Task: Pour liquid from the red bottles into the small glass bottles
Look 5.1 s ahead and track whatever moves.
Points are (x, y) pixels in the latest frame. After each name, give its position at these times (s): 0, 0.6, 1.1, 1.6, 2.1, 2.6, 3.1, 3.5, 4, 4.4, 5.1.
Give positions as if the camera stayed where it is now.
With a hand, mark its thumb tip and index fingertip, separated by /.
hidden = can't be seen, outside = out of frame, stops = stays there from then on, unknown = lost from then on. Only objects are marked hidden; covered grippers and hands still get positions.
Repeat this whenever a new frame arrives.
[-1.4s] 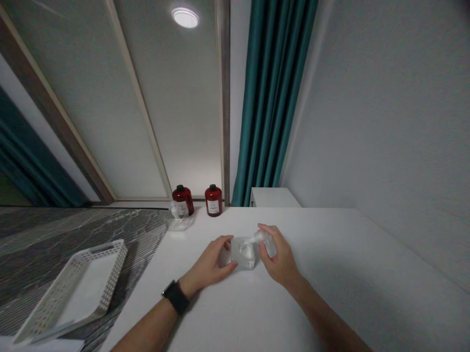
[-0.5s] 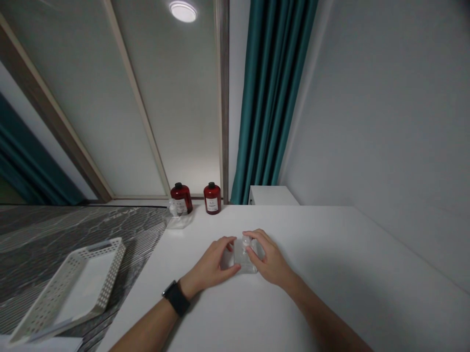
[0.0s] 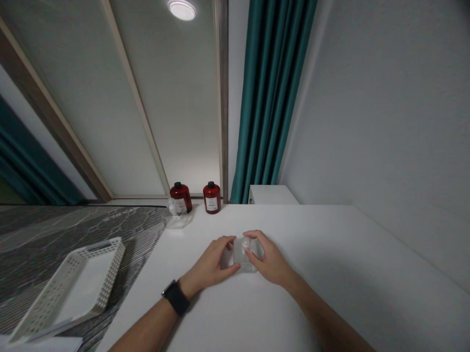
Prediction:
right hand: (248, 250)/(242, 236) (248, 252)/(243, 233) (248, 253)/(243, 239) (249, 253)/(246, 224) (247, 253)/(251, 218) (250, 255)/(250, 218) (252, 254)/(252, 217) (251, 253)/(251, 217) (246, 251)/(248, 220) (245, 250)/(245, 221) (245, 250)/(242, 226)

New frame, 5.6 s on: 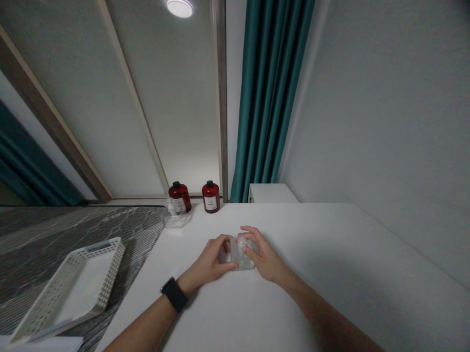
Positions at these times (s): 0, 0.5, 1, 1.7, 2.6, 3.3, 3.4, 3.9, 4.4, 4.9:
small clear glass bottle: (241, 253) (241, 251) (239, 250) (237, 250) (237, 249) (235, 248) (235, 248) (232, 242) (220, 231) (222, 221)
clear glass stopper: (242, 242) (241, 242) (235, 244) (237, 240) (236, 239) (236, 237) (236, 237) (232, 232) (221, 221) (221, 213)
left hand: (238, 265)/(235, 242) (235, 260)/(236, 236) (237, 251)/(239, 236) (240, 255)/(240, 231) (237, 246)/(241, 230) (227, 249)/(231, 237) (226, 249)/(231, 237) (217, 240)/(221, 238) (202, 241)/(207, 241) (203, 243)/(208, 240)
right hand: (242, 248)/(241, 230) (240, 265)/(242, 226) (237, 259)/(238, 234) (236, 262)/(238, 234) (235, 263)/(234, 235) (238, 260)/(236, 230) (238, 260)/(237, 230) (233, 253)/(232, 227) (221, 240)/(222, 217) (222, 229)/(223, 208)

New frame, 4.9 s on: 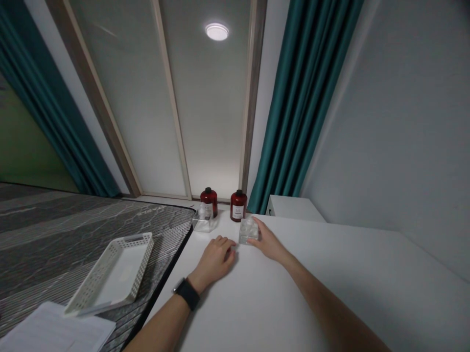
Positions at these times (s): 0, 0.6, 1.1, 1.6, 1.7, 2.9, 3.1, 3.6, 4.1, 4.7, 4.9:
small clear glass bottle: (249, 232) (266, 246) (309, 250) (341, 244) (344, 243) (346, 224) stops
clear glass stopper: (249, 223) (269, 236) (315, 242) (348, 236) (351, 234) (354, 215) stops
left hand: (232, 252)/(236, 249) (260, 258)/(257, 230) (307, 262)/(305, 242) (337, 254)/(333, 236) (340, 252)/(335, 235) (343, 232)/(339, 218) (343, 233)/(339, 218) (344, 233)/(341, 217) (343, 233)/(338, 213) (339, 243)/(335, 223) (338, 250)/(333, 229)
right hand: (249, 239)/(251, 218) (271, 256)/(271, 229) (315, 266)/(312, 234) (365, 243)/(362, 233) (369, 243)/(368, 233) (375, 246)/(381, 237) (373, 247)/(380, 237) (371, 247)/(376, 236) (370, 248)/(373, 236) (372, 250)/(372, 237) (368, 252)/(366, 239)

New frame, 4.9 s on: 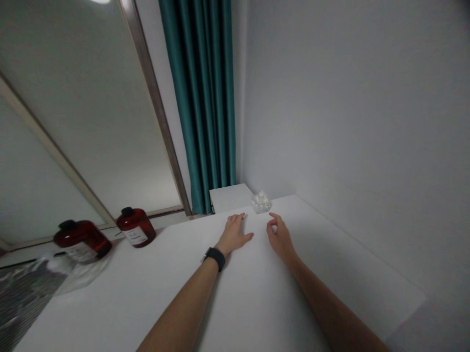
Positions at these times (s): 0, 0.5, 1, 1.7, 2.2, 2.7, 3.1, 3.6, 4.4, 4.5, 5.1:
small clear glass bottle: (76, 273) (76, 273) (76, 273) (76, 273) (76, 273) (76, 273) (61, 282) outside (2, 305) (26, 303) (68, 313)
red bottle with white label: (83, 242) (83, 242) (83, 242) (83, 242) (83, 242) (83, 242) (78, 243) (89, 251) (125, 283) (134, 287) (192, 276)
black bottle cap: (68, 225) (68, 225) (68, 225) (68, 225) (68, 225) (68, 225) (65, 232) (73, 237) (113, 272) (122, 277) (188, 265)
left hand: (251, 234)/(246, 215) (236, 257)/(238, 248) (176, 268)/(180, 265) (76, 280)/(76, 275) (69, 281)/(35, 277) (76, 284)/(52, 276) (75, 286)/(51, 279) (43, 295)/(2, 298) (81, 289)/(51, 278) (96, 287)/(72, 273) (142, 291)/(127, 270)
right hand: (270, 226)/(269, 215) (252, 245)/(247, 235) (200, 256)/(191, 251) (140, 275)/(127, 280) (129, 273)/(116, 279) (98, 273)/(82, 263) (62, 241)/(52, 226) (58, 245)/(53, 235) (96, 295)/(91, 264) (106, 302)/(102, 264) (176, 290)/(187, 244)

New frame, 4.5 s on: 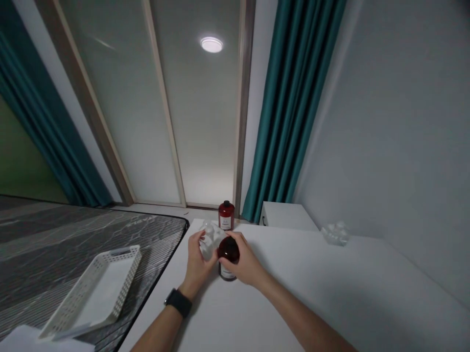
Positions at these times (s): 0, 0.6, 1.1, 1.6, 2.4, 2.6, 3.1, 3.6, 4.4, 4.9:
small clear glass bottle: (211, 240) (239, 252) (243, 260) (252, 256) stops
red bottle with white label: (228, 258) (270, 273) (272, 273) (272, 273) (267, 276) (268, 278) (266, 278) (261, 275) (269, 278) (272, 283)
black bottle cap: (229, 247) (273, 261) (276, 261) (275, 261) (266, 272) (263, 273) (262, 271) (254, 269) (271, 269) (279, 269)
left hand: (213, 246)/(205, 231) (236, 264)/(230, 244) (242, 277)/(237, 254) (236, 265)/(240, 253) (267, 284)/(270, 268) (269, 279)/(272, 263) (266, 274)/(271, 267) (260, 271)/(260, 267) (266, 287)/(262, 258) (282, 304)/(276, 264)
right hand: (224, 259)/(224, 233) (269, 276)/(276, 243) (271, 277)/(280, 245) (271, 280)/(280, 246) (262, 292)/(269, 255) (264, 290)/(270, 255) (265, 289)/(270, 254) (259, 288)/(267, 255) (271, 284)/(276, 257) (272, 276)/(281, 252)

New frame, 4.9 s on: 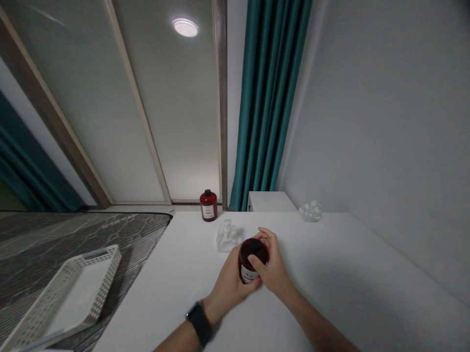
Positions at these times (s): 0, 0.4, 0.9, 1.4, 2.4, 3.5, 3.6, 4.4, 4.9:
black bottle cap: (256, 247) (257, 250) (259, 251) (260, 251) (258, 250) (261, 246) (264, 243) (269, 240) (271, 239)
left hand: (260, 277)/(254, 243) (258, 282)/(255, 246) (259, 284)/(256, 247) (260, 283)/(256, 248) (259, 283)/(255, 248) (259, 285)/(254, 248) (259, 286)/(253, 248) (251, 284)/(248, 249) (251, 284)/(247, 249)
right hand: (249, 253)/(258, 231) (268, 245)/(263, 233) (256, 256)/(263, 235) (258, 255)/(261, 235) (255, 257)/(259, 235) (259, 250)/(260, 242) (262, 247)/(268, 237) (271, 240)/(262, 232) (271, 242)/(267, 237)

